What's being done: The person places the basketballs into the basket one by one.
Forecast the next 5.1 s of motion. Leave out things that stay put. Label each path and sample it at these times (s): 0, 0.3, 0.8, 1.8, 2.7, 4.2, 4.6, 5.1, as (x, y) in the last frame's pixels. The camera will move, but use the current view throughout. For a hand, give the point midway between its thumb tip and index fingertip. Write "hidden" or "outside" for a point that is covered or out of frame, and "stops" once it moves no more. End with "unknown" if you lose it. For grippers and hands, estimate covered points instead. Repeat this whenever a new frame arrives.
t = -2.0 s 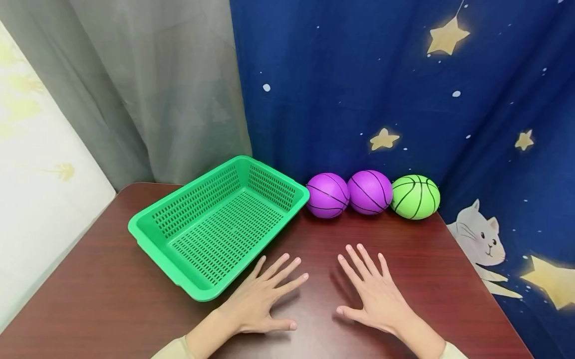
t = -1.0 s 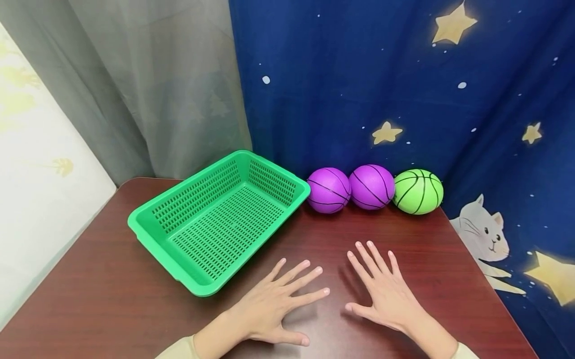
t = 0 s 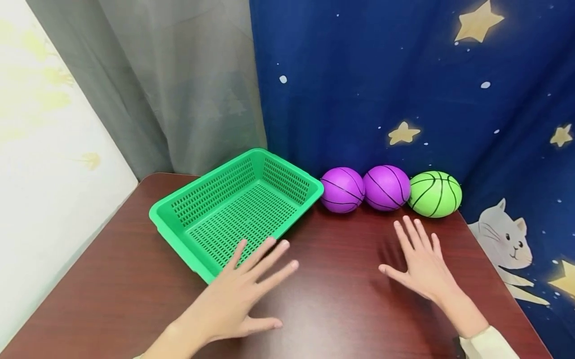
green basketball: (435, 194) (435, 194) (435, 194) (431, 193) (437, 195) (360, 158) (318, 163) (288, 171)
left hand: (283, 297) (245, 261) (210, 235) (196, 227) (167, 216) stops
right hand: (384, 245) (407, 223) (436, 204) (435, 193) (446, 194) (370, 162) (327, 166) (296, 173)

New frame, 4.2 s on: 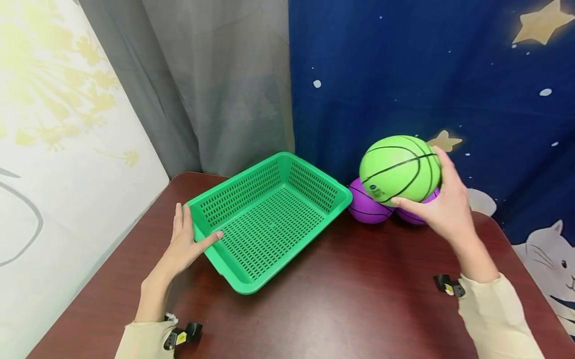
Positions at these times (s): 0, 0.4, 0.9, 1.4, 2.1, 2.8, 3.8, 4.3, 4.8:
green basketball: (400, 171) (354, 174) (322, 181) (296, 194) (269, 212) (255, 232) (256, 242) stops
right hand: (408, 173) (361, 176) (328, 182) (300, 193) (272, 208) (257, 225) (257, 215) (303, 198) (369, 187)

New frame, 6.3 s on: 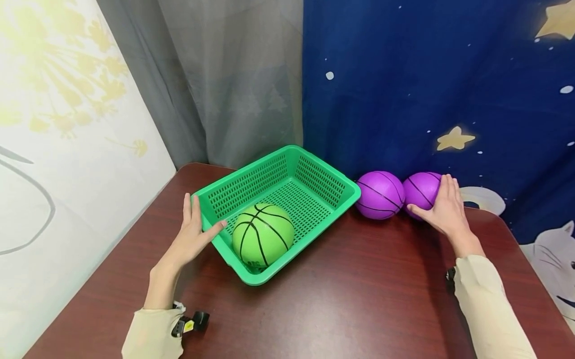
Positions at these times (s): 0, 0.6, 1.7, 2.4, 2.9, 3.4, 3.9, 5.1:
purple basketball: (427, 195) (431, 196) (434, 197) (448, 203) (472, 206) (464, 196) (396, 174) (312, 181)
right hand: (425, 190) (428, 194) (434, 195) (447, 201) (469, 203) (459, 194) (389, 174) (303, 178)

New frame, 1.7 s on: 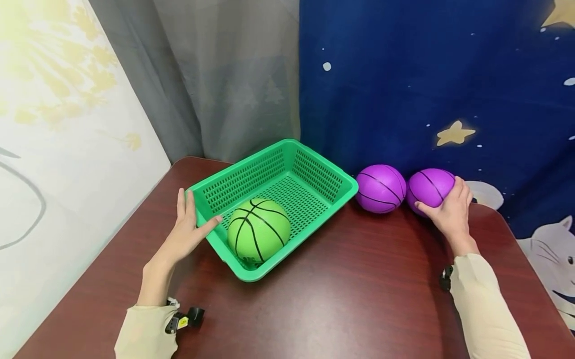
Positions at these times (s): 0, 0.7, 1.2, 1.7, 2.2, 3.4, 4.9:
purple basketball: (433, 192) (446, 199) (467, 203) (458, 192) (386, 171) (302, 181) (271, 183)
right hand: (433, 190) (446, 196) (468, 199) (458, 189) (387, 169) (300, 173) (319, 167)

